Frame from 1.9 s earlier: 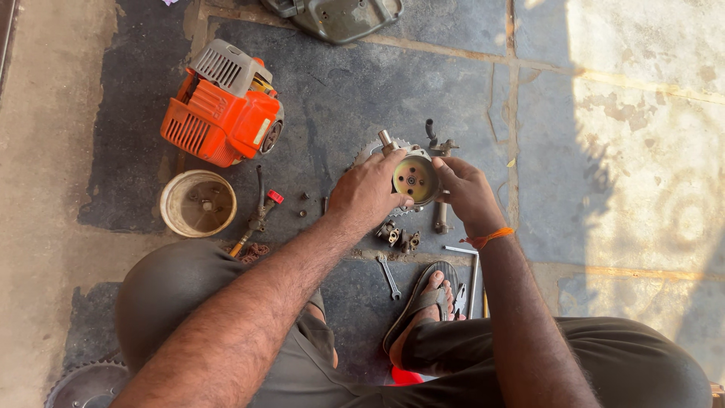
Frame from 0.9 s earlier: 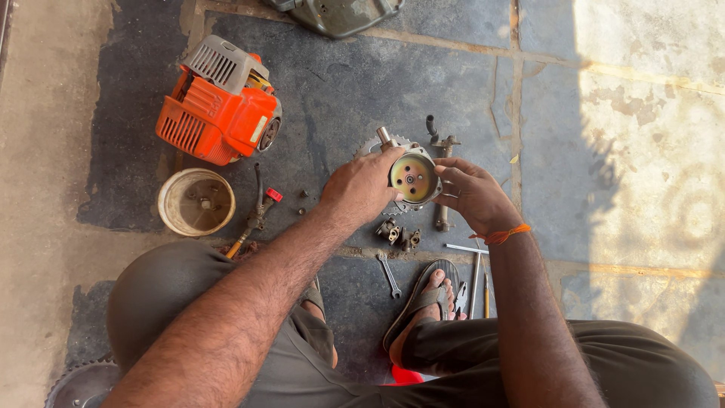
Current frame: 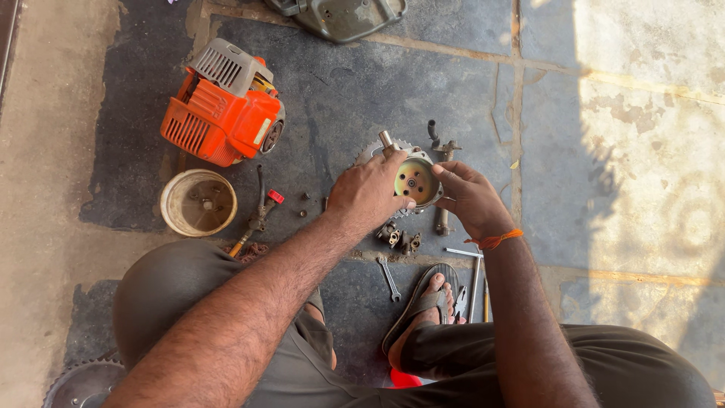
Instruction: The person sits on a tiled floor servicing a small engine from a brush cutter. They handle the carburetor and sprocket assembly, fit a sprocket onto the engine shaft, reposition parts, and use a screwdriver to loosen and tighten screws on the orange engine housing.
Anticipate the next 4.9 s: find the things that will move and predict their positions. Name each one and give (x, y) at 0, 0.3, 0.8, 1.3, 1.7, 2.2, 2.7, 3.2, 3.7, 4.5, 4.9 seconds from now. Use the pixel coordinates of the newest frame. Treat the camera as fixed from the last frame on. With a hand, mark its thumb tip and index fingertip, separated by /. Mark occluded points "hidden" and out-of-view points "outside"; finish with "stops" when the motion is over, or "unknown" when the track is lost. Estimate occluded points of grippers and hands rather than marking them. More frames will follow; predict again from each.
left hand: (413, 207)/(398, 154) (403, 197)/(399, 156) (407, 201)/(396, 155) (391, 183)/(398, 153) (405, 197)/(397, 156) (390, 182)/(398, 152) (405, 205)/(398, 154) (390, 183)/(396, 153) (404, 193)/(397, 154) (406, 210)/(395, 155) (406, 209)/(395, 154)
right hand: (439, 165)/(431, 171) (443, 172)/(432, 169) (440, 166)/(430, 170) (443, 174)/(430, 169) (442, 165)/(430, 170) (443, 177)/(430, 170) (442, 165)/(430, 171) (444, 181)/(430, 169) (442, 173)/(432, 171) stops

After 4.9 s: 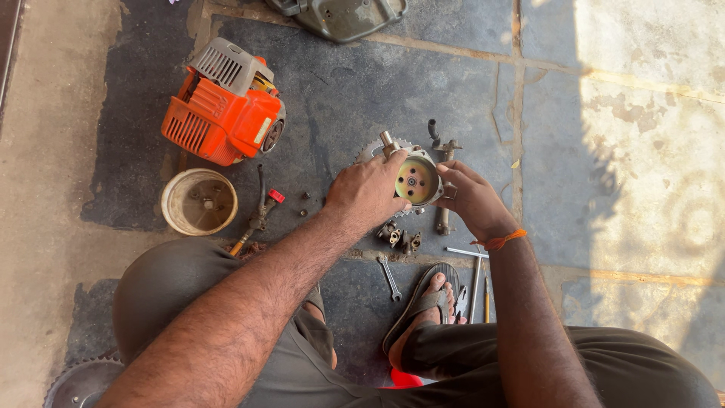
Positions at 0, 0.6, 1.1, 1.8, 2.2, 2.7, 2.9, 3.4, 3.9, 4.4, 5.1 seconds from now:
left hand: (406, 208)/(395, 153) (402, 196)/(396, 152) (397, 181)/(399, 151) (400, 196)/(396, 154) (395, 186)/(398, 151) (401, 200)/(396, 152) (390, 190)/(397, 152) (405, 203)/(397, 153) (399, 191)/(396, 155) (389, 184)/(397, 152) (391, 183)/(396, 152)

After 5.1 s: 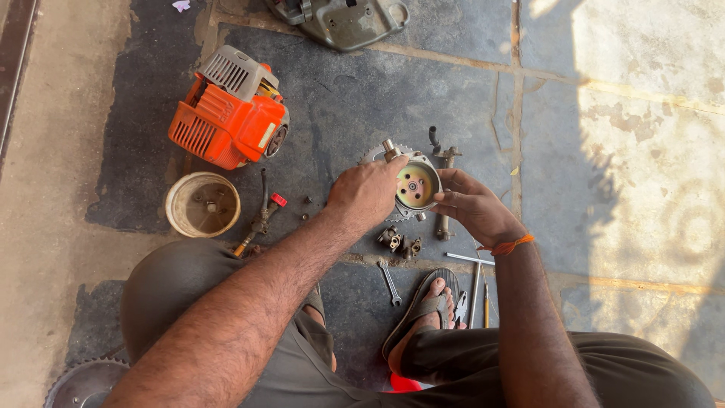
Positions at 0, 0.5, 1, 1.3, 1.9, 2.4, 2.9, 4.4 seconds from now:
left hand: (393, 187)/(398, 158) (398, 199)/(400, 160) (404, 194)/(400, 161) (407, 190)/(400, 160) (392, 192)/(399, 157) (393, 193)/(400, 157) (398, 195)/(400, 159) (405, 213)/(392, 154)
right hand: (440, 189)/(430, 177) (443, 182)/(432, 177) (442, 176)/(430, 178) (442, 185)/(431, 176) (438, 187)/(429, 177) (436, 185)/(428, 179) (436, 187)/(428, 177) (419, 209)/(410, 222)

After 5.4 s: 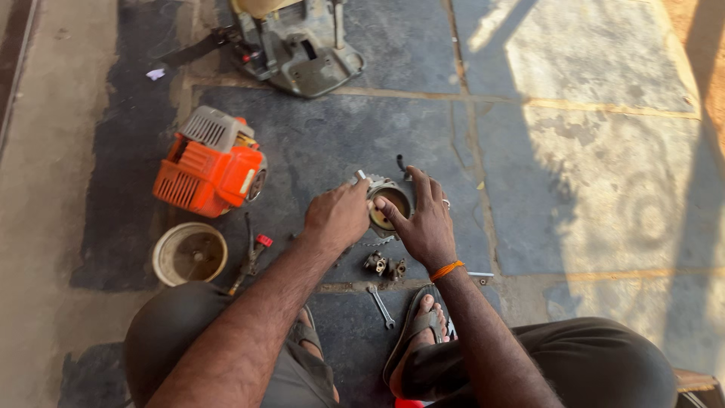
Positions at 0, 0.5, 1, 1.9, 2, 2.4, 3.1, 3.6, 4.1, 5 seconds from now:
grey metal gearbox with clutch drum: (386, 205) (379, 200) (421, 207) (495, 291) (515, 298) (510, 297) (481, 258) (476, 270) (483, 267) (470, 286)
left hand: (366, 207)/(360, 184) (353, 180)/(334, 167) (384, 156)/(382, 144) (441, 200)/(478, 208) (451, 216)/(491, 212) (464, 233)/(492, 222) (418, 233)/(417, 218) (416, 222)/(410, 239) (420, 235)/(424, 228) (430, 207)/(445, 233)
right hand: (381, 201)/(411, 174) (364, 214)/(394, 174) (450, 209)/(442, 169) (530, 258)/(467, 253) (517, 264)/(453, 261) (535, 269)/(462, 260) (468, 323)/(503, 240) (467, 331)/(491, 255) (477, 307)/(515, 229) (526, 266)/(481, 258)

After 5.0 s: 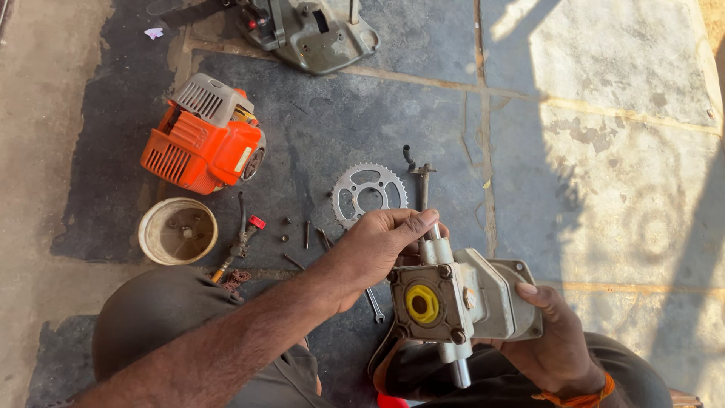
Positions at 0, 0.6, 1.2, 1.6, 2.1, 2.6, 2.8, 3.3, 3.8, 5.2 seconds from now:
grey metal gearbox with clutch drum: (462, 300) (438, 311) (426, 314) (428, 311) (422, 314) (462, 210) (445, 203) (394, 190) (437, 201) (453, 236)
left hand: (429, 216)/(442, 243) (424, 228)/(442, 242) (411, 229)/(431, 244) (405, 231)/(424, 249) (403, 236)/(415, 246) (409, 186)/(398, 199) (405, 172)/(396, 184) (367, 161)/(360, 171) (375, 167)/(362, 172) (410, 180)/(384, 166)
right hand: (524, 286)/(476, 269) (480, 270)/(440, 275) (455, 268)/(426, 276) (468, 279)/(441, 280) (463, 288)/(439, 291) (490, 221)/(471, 225) (469, 212)/(449, 216) (412, 201)/(390, 203) (460, 207)/(432, 203) (380, 261)/(392, 241)

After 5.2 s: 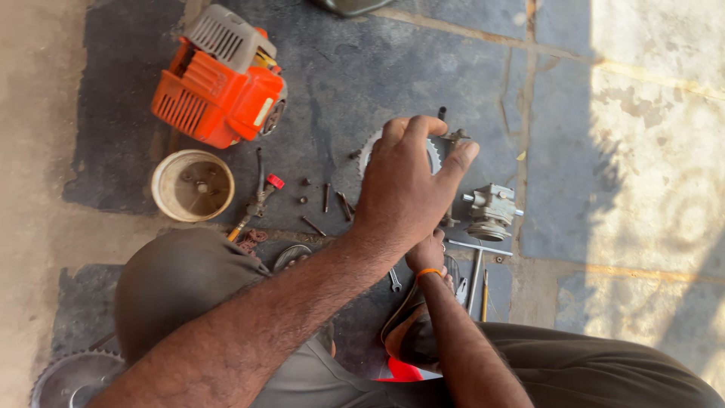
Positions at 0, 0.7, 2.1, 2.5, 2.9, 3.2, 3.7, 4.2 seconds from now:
left hand: (471, 151)/(437, 132) (449, 151)/(419, 138) (464, 149)/(439, 141) (453, 142)/(430, 137) (449, 135)/(425, 131) (455, 140)/(429, 148) (446, 153)/(414, 130) (451, 191)/(421, 151)
right hand: (406, 231)/(420, 210) (401, 231)/(412, 216) (383, 229)/(384, 206) (390, 233)/(394, 212) (383, 230)/(400, 209) (400, 221)/(409, 209) (482, 161)/(487, 150) (525, 177)/(530, 179)

